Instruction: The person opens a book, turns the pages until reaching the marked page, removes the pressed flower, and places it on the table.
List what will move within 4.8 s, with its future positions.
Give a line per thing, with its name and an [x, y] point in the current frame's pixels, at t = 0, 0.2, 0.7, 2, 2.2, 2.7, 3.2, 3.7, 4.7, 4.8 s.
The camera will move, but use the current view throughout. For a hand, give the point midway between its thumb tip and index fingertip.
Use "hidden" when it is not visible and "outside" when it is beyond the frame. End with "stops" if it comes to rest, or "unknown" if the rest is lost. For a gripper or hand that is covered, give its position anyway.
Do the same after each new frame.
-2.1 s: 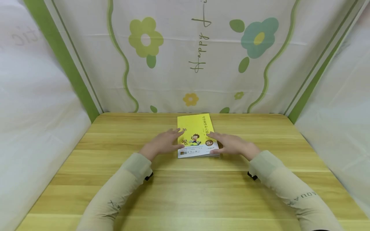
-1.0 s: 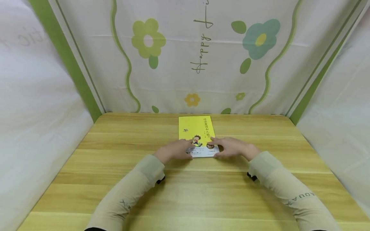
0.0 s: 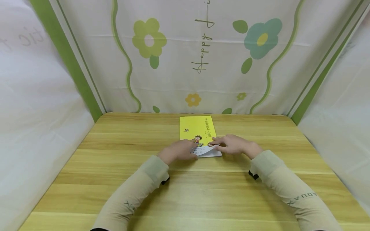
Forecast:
yellow children's book: [198, 135] [198, 136] [198, 136] [198, 136] [198, 136] [197, 136] [191, 135] [184, 135] stops
left hand: [199, 152] [201, 154] [200, 156] [200, 132] [196, 123] [192, 126] [184, 129] [179, 138] [177, 140] unknown

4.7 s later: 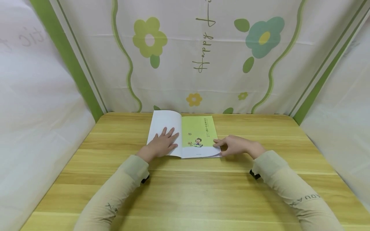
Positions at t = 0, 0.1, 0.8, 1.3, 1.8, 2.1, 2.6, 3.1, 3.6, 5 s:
right hand: [217, 152] [218, 151] [217, 146] [212, 132] [209, 124] [198, 128] [188, 139] [182, 145] [174, 150] [200, 154]

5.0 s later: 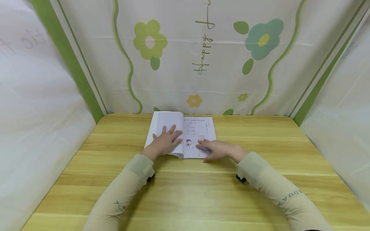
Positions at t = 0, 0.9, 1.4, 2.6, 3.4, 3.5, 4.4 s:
right hand: [200, 155] [207, 156] [210, 155] [212, 142] [201, 130] [198, 134] [192, 132]

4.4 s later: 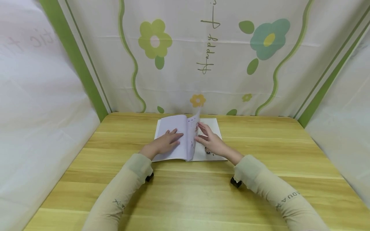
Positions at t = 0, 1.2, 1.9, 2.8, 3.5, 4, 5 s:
left hand: [181, 139] [179, 127] [185, 133] [185, 138] unknown
right hand: [196, 131] [182, 146] [182, 146] [210, 156] [214, 156] [217, 154] [215, 146]

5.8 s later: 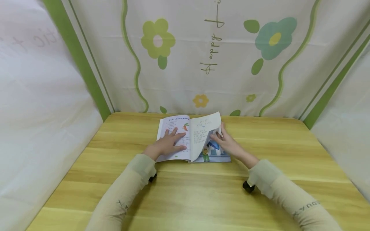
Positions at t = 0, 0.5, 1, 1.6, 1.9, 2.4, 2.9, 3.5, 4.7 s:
right hand: [218, 128] [205, 133] [196, 143] [193, 146] [190, 146] [182, 149] [196, 147] [213, 157] [223, 150]

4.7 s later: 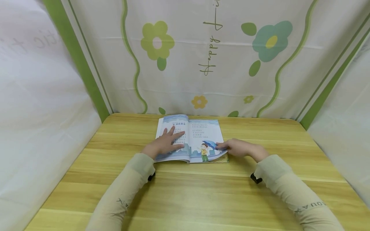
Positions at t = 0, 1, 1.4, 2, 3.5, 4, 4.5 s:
right hand: [222, 150] [218, 130] [208, 132] [195, 144] [203, 151] [214, 158] [215, 158]

